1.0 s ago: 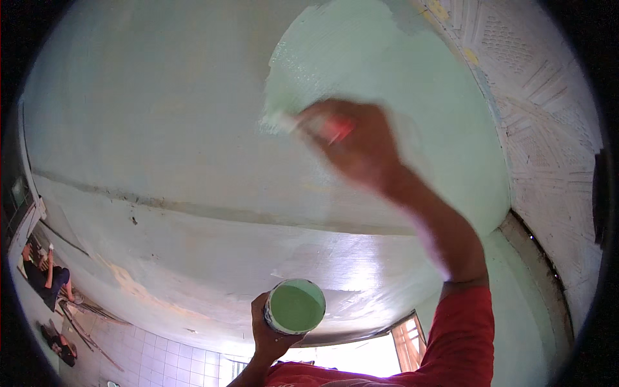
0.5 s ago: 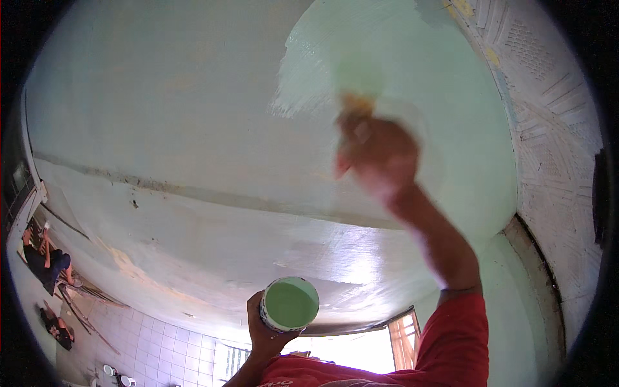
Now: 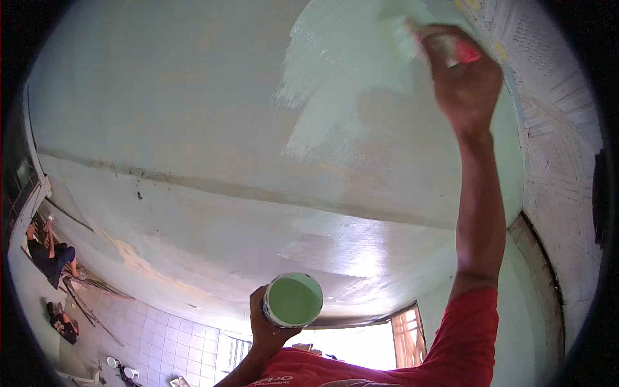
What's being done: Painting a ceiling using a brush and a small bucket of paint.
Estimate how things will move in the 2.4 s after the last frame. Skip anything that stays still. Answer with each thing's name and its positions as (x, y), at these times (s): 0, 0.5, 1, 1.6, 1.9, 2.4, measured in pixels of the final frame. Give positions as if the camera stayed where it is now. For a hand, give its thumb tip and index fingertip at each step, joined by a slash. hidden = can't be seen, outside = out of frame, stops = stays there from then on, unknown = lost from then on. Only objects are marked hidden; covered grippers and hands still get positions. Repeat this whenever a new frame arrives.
paintbrush with red-tipped handle: (433, 45) (291, 210) (361, 144) (449, 130) (320, 214) (404, 160)
right hand: (422, 36)/(426, 29) (298, 227)/(292, 216) (356, 167)/(349, 153) (435, 128)/(439, 125) (313, 236)/(312, 221) (398, 166)/(401, 157)

